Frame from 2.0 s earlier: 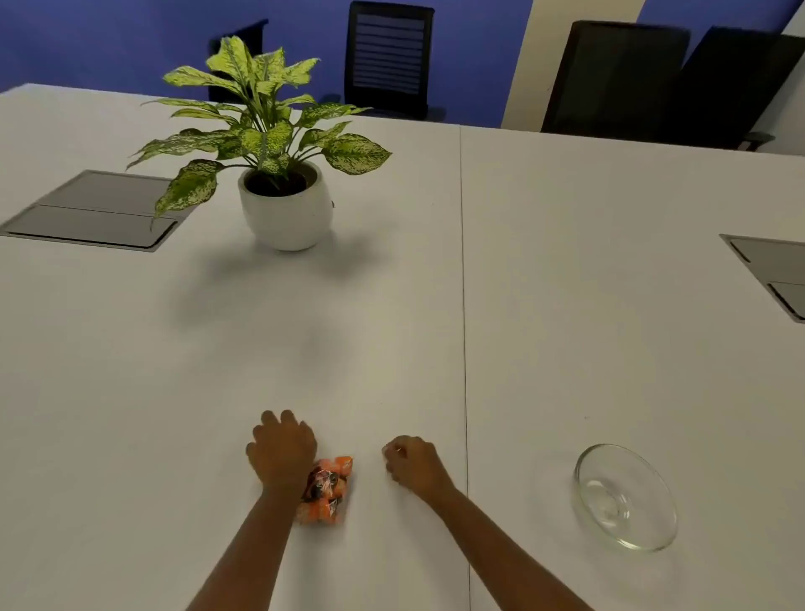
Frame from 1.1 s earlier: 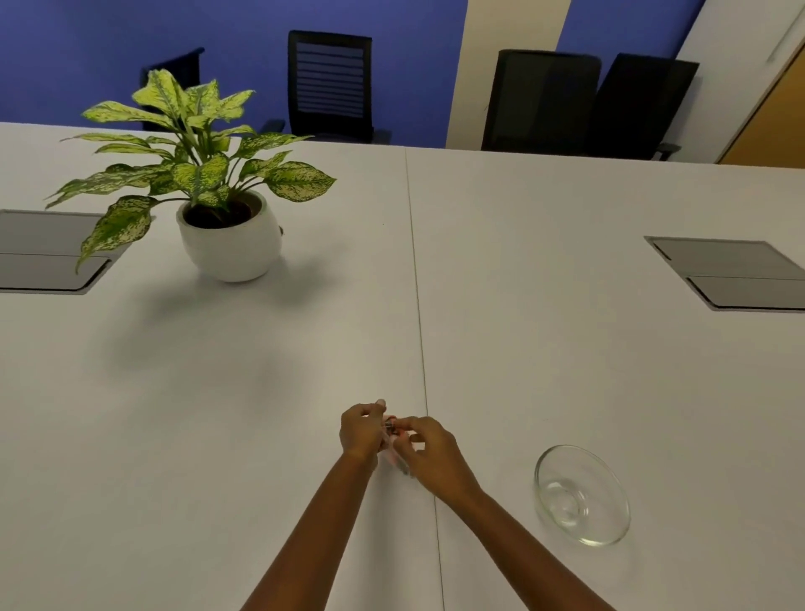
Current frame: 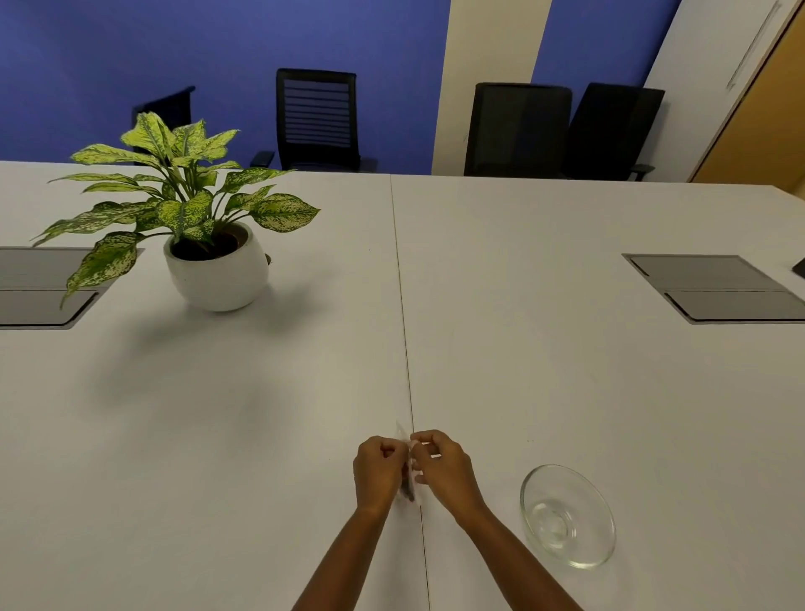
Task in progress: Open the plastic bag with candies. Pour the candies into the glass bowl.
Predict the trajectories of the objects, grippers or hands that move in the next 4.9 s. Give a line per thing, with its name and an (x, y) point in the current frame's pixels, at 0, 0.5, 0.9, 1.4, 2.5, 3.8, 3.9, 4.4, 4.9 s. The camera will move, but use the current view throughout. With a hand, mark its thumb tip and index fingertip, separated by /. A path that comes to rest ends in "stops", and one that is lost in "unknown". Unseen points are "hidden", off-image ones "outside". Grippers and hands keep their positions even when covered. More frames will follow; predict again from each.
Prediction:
clear plastic bag: (409, 469) (422, 470) (421, 472) (428, 469) (421, 449) (563, 452) (580, 458) (600, 483) (573, 499)
orange and black wrapped candies: (410, 483) (422, 484) (422, 484) (428, 483) (419, 454) (578, 457) (598, 465) (616, 490) (590, 525)
left hand: (401, 442)/(409, 455) (423, 439)/(424, 452) (414, 428)/(414, 432) (420, 424)/(421, 435) (390, 421)/(395, 434) (524, 424)/(534, 436) (518, 431)/(530, 448) (512, 436)/(523, 472) (504, 441)/(523, 478)
right hand: (413, 440)/(411, 437) (425, 432)/(419, 441) (425, 432)/(423, 435) (425, 421)/(437, 433) (462, 431)/(457, 438) (587, 438)/(581, 442) (606, 441)/(602, 446) (639, 458)/(614, 448) (591, 456)/(580, 448)

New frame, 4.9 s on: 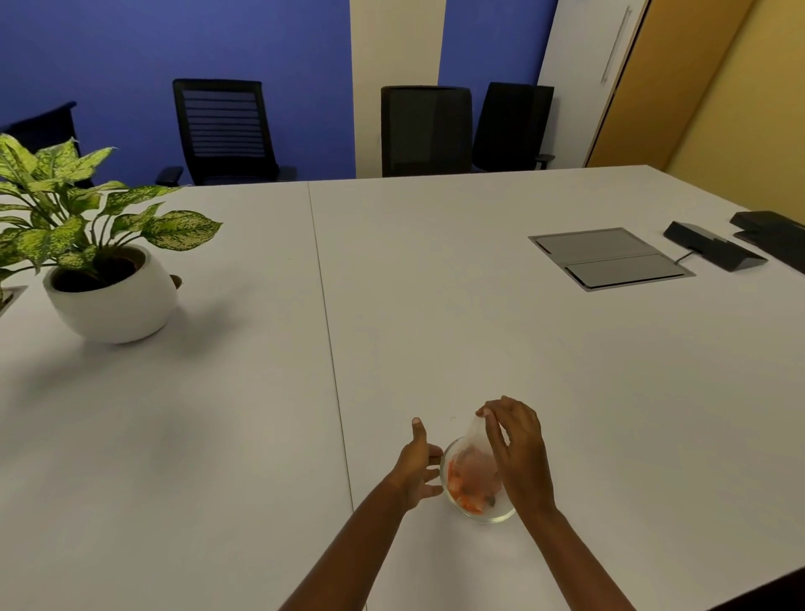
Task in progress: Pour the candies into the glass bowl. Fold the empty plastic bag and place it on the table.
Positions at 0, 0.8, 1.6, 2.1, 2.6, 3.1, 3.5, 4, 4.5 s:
clear plastic bag: (477, 461) (493, 409) (388, 414) (373, 409) (373, 397) (386, 384) (328, 410) (276, 453) (273, 478)
left hand: (419, 422)/(443, 453) (431, 465)/(437, 455) (356, 408)/(371, 417) (336, 408)/(352, 422) (315, 414)/(332, 433) (300, 440)/(309, 456) (285, 426)/(303, 430) (225, 458)/(239, 464) (257, 481)/(230, 455)
right hand: (489, 420)/(481, 415) (540, 381)/(523, 372) (413, 402)/(407, 416) (380, 404)/(376, 405) (385, 395)/(376, 390) (400, 386)/(389, 379) (330, 425)/(334, 423) (288, 481)/(299, 463) (272, 507)/(279, 466)

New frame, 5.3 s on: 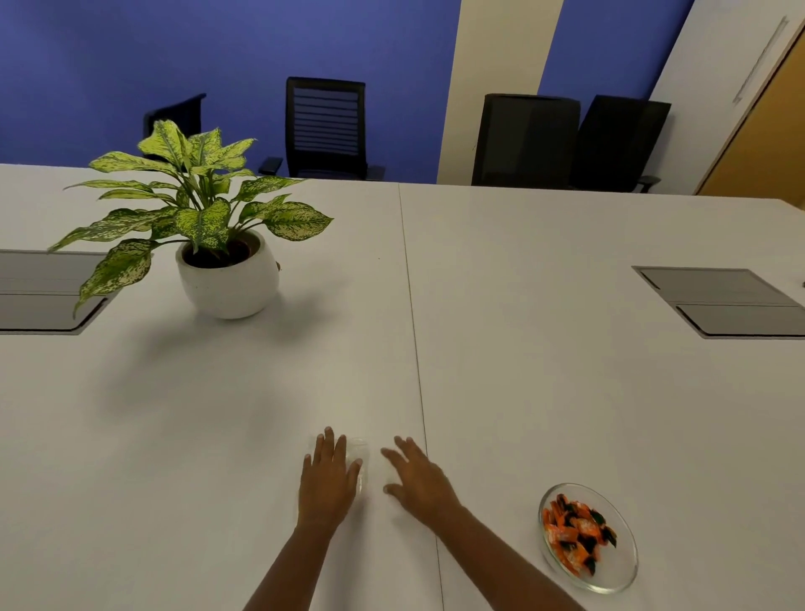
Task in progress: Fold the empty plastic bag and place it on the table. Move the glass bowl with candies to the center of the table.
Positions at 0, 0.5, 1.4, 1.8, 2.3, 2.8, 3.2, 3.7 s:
clear plastic bag: (340, 476) (322, 475) (322, 475) (322, 475) (322, 475) (322, 475) hidden hidden
orange and black wrapped candies: (577, 534) (577, 534) (596, 538) (519, 474) (458, 393) (440, 314) (420, 271) (411, 268)
glass bowl: (589, 538) (589, 538) (582, 533) (510, 471) (455, 395) (438, 326) (420, 285) (412, 280)
left hand: (357, 445)/(338, 428) (480, 458)/(471, 442) (536, 490)/(555, 502) (478, 440)/(485, 430) (417, 366)/(434, 361) (405, 310)/(423, 309) (397, 275)/(407, 275) (391, 274)/(400, 272)
right hand: (386, 482)/(384, 439) (538, 454)/(538, 440) (609, 508)/(586, 498) (538, 447)/(518, 441) (488, 371)/(472, 362) (458, 313)/(445, 309) (440, 280)/(426, 277) (427, 275)/(421, 270)

